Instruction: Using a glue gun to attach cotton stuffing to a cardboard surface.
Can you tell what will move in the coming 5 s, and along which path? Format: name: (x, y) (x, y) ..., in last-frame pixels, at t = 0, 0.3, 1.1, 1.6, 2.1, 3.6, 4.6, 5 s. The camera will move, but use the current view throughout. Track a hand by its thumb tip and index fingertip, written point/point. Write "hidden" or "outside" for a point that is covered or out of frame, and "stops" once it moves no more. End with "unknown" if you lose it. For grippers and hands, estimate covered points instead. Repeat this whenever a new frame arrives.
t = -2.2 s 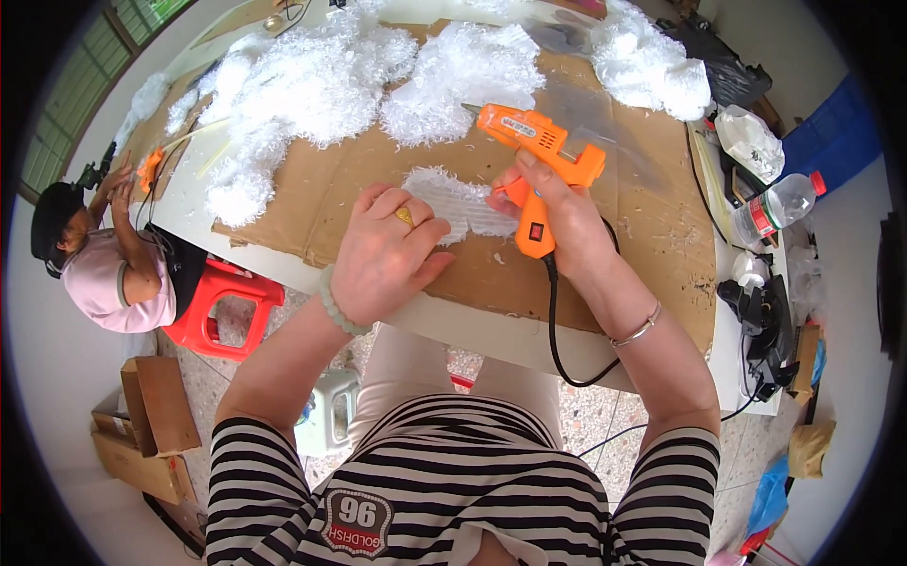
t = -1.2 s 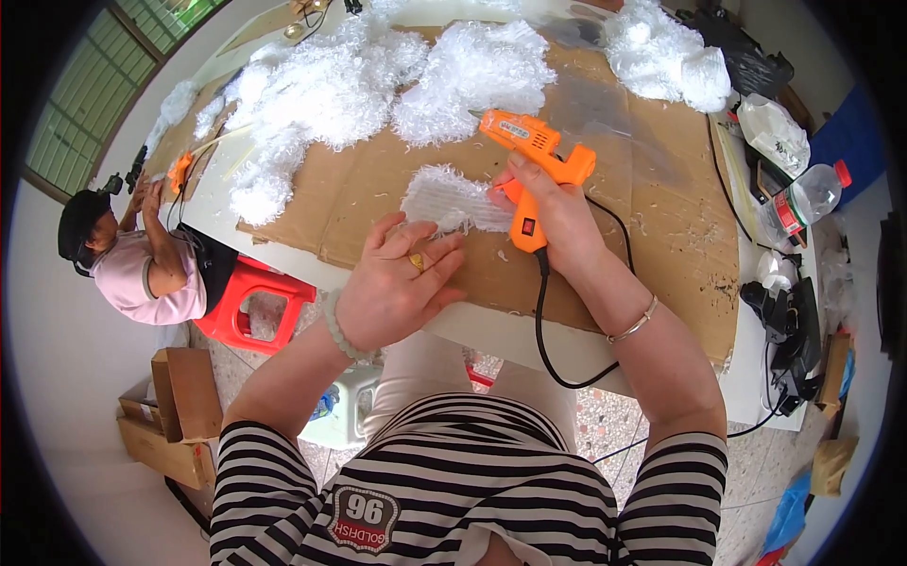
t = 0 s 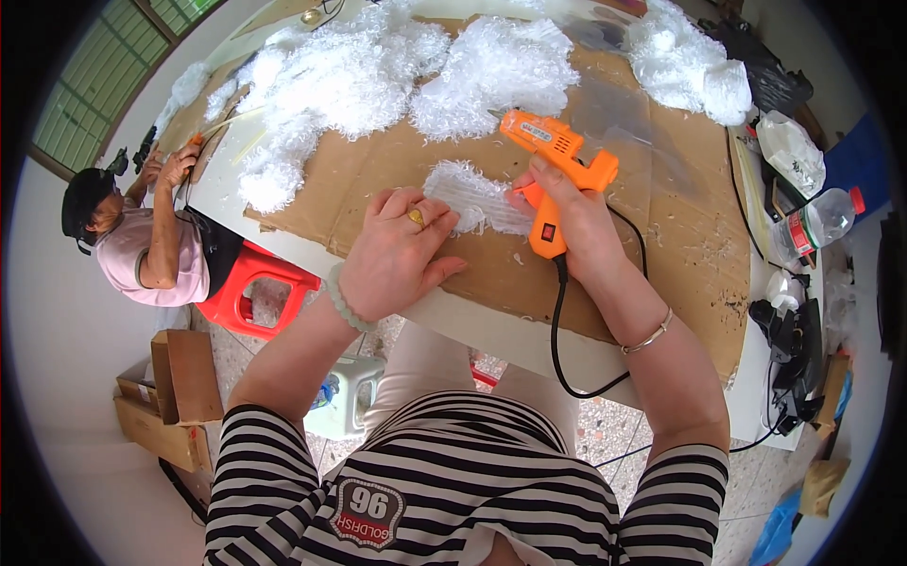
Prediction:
orange hot glue gun: (560, 153) (560, 153) (560, 153) (558, 153) (557, 151) (632, 131) (615, 226) (618, 230)
white fluffy fabric piece: (476, 200) (476, 200) (476, 200) (476, 200) (476, 200) (499, 202) stops
left hand: (452, 266)/(452, 217) (443, 269)/(442, 221) (445, 264)/(437, 234) (423, 236)/(418, 210) (428, 221)/(426, 200) (477, 224)/(483, 213) stops
right hand: (538, 159)/(527, 160) (540, 159)/(525, 157) (541, 159)/(526, 161) (538, 161)/(523, 170) (538, 161)/(523, 168) (621, 154)/(596, 164) (590, 249)/(601, 246) (593, 255)/(607, 255)

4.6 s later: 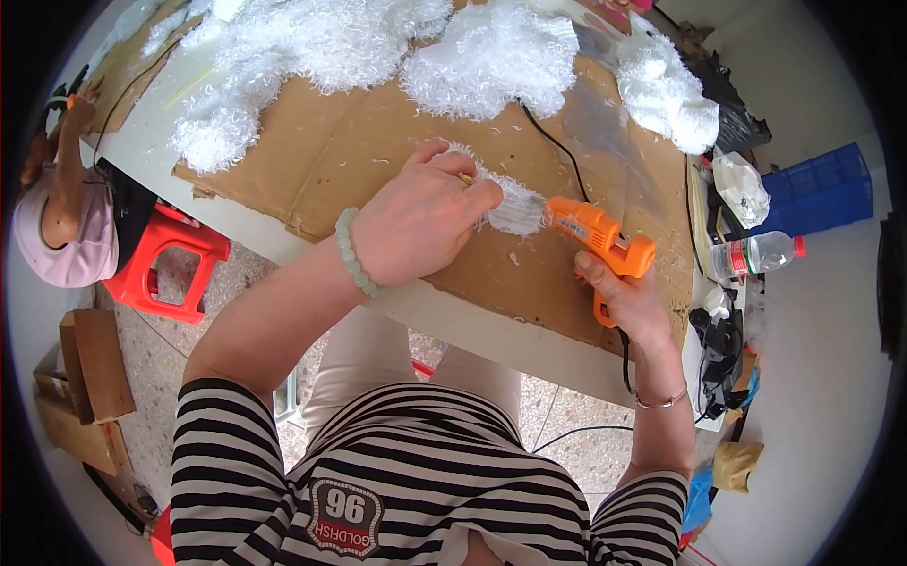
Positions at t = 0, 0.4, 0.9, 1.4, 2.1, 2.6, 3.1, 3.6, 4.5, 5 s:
orange hot glue gun: (602, 236) (604, 240) (600, 248) (588, 249) (568, 236) (557, 230) (643, 231) (647, 202) (641, 208) (641, 208)
left hand: (466, 211)/(486, 202) (469, 210)/(483, 203) (466, 209)/(484, 201) (466, 208)/(485, 202) (455, 196)/(492, 189) (447, 191)/(489, 180) (459, 172)/(471, 162) (486, 238)/(498, 228) (489, 150)/(468, 166) (457, 191)/(477, 179)
right hand: (579, 255)/(582, 251) (581, 261)/(586, 260) (579, 272)/(585, 272) (569, 278)/(578, 276) (553, 266)/(555, 252) (543, 260)/(552, 251) (641, 242)/(613, 269) (647, 208)/(614, 234) stops

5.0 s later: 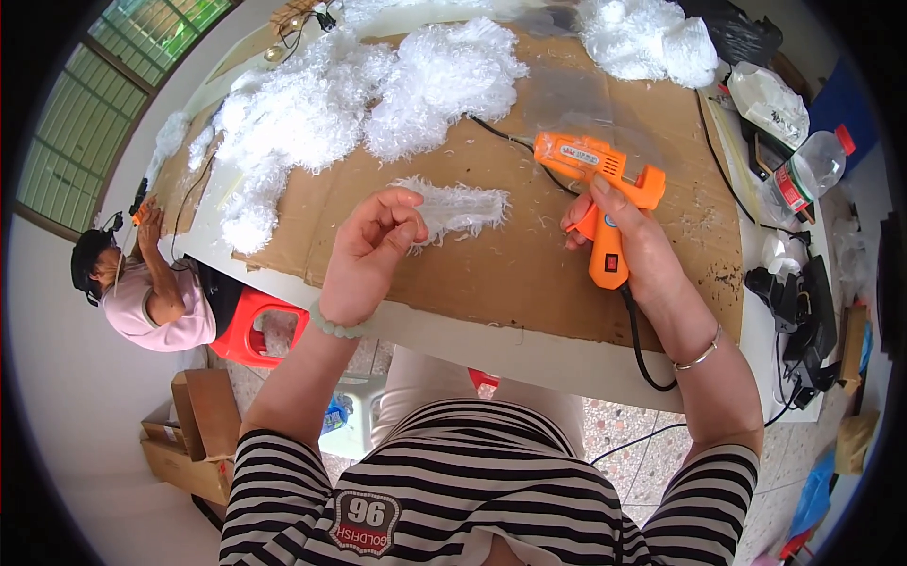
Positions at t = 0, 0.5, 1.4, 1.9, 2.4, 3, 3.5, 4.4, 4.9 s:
orange hot glue gun: (602, 170) (602, 170) (618, 163) (626, 161) (622, 163) (620, 162) stops
left hand: (408, 222)/(420, 207) (440, 225)/(445, 203) (459, 219)/(489, 191) (460, 222)/(470, 213) (463, 234)/(470, 202) (436, 241)/(435, 210) (429, 233)/(428, 219) (420, 209)/(417, 205) (435, 276)/(430, 263)
right hand: (602, 172)/(581, 216) (601, 175)/(579, 215) (612, 170)/(586, 200) (621, 164)/(594, 195) (616, 166)/(590, 198) (618, 168)/(591, 198) (614, 171)/(589, 200) stops

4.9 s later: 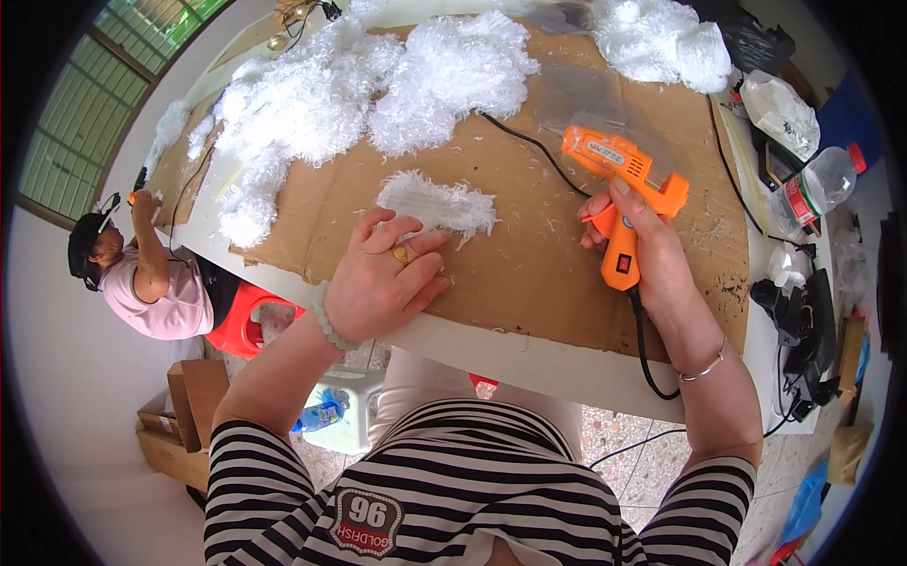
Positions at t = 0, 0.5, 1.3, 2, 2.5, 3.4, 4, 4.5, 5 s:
left hand: (437, 277)/(433, 264) (437, 232)/(434, 217) (465, 236)/(466, 227) (480, 215)/(472, 215) (301, 196)/(313, 212) (351, 239)/(370, 223) (357, 257)/(387, 237) (381, 245)/(386, 230) (389, 207)/(393, 197)

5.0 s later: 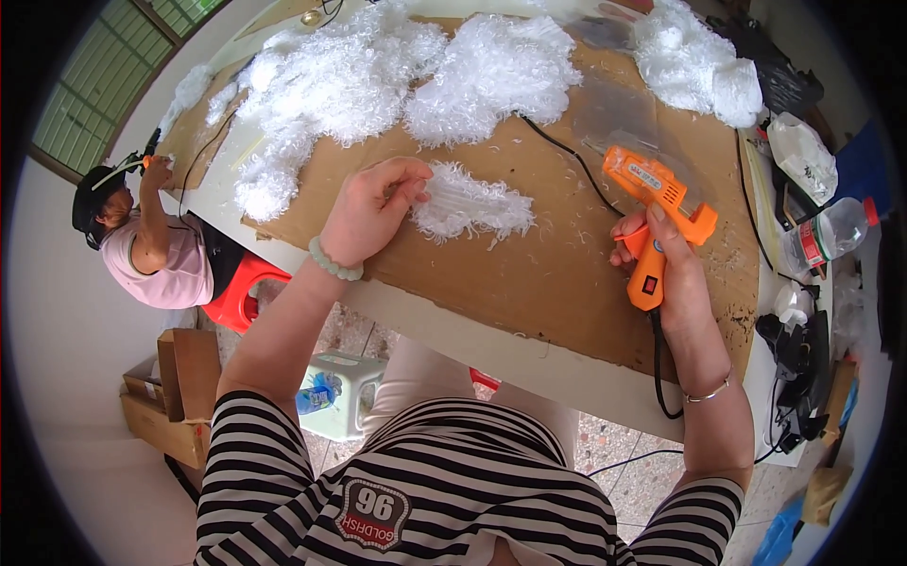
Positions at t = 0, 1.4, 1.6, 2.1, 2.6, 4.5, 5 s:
orange hot glue gun: (662, 192) (661, 191) (659, 189) (660, 192) (660, 195) (262, 210) (266, 211)
left hand: (421, 197)/(426, 187) (446, 232)/(448, 223) (457, 230)/(463, 223) (430, 176)/(418, 164) (455, 186)/(448, 159) outside outside/(643, 552)
right hand: (661, 203)/(630, 228) (659, 201)/(628, 227) (660, 202)/(627, 228) (659, 202)/(629, 228) (660, 203)/(631, 228) (242, 242)/(251, 239) (252, 243)/(260, 246)

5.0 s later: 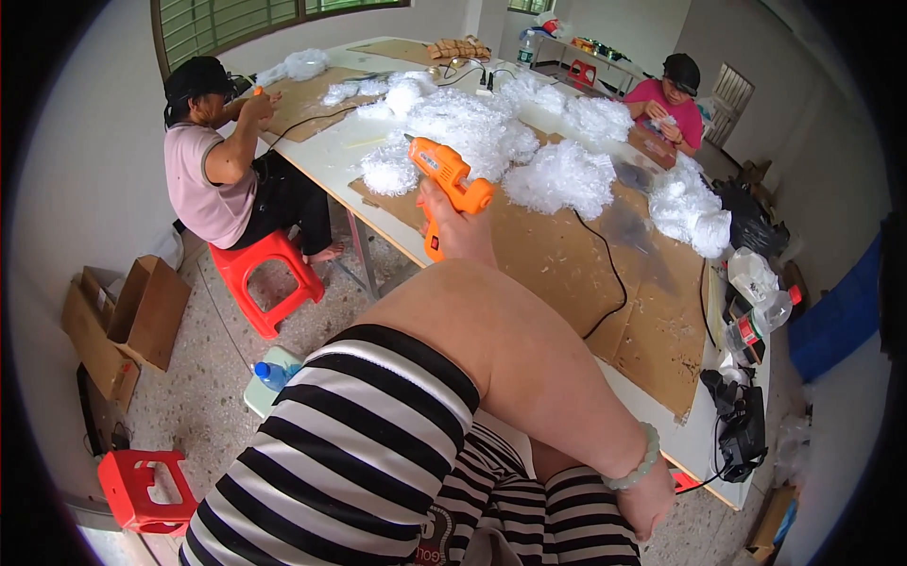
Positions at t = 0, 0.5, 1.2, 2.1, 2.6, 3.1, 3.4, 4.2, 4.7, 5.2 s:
orange hot glue gun: (449, 174) (603, 183) (670, 268) (675, 271) (679, 271) (709, 276) (700, 310) (697, 312) (695, 311) (683, 279)
white fluffy fabric piece: hidden hidden (540, 182) (533, 175) (537, 259) stops
small white ribbon tag: hidden hidden hidden hidden hidden hidden hidden (643, 214) (557, 200) (548, 231)
left hand: (641, 527)/(628, 522) (626, 338)/(646, 345) (535, 145)/(535, 142) (537, 153)/(539, 152) (517, 227)/(522, 218) (562, 208)/(555, 208) (617, 232)/(615, 230) (643, 212)/(642, 204) (555, 186)/(567, 189) (531, 232)/(536, 228)
right hand: (428, 185)/(424, 192) (593, 183)/(580, 182) (669, 267)/(657, 267) (671, 268)/(658, 268) (673, 270)/(658, 272) (702, 279)/(687, 278) (694, 312)/(679, 313) (692, 312)/(676, 312) (692, 311)/(673, 316) (678, 282)/(658, 290)

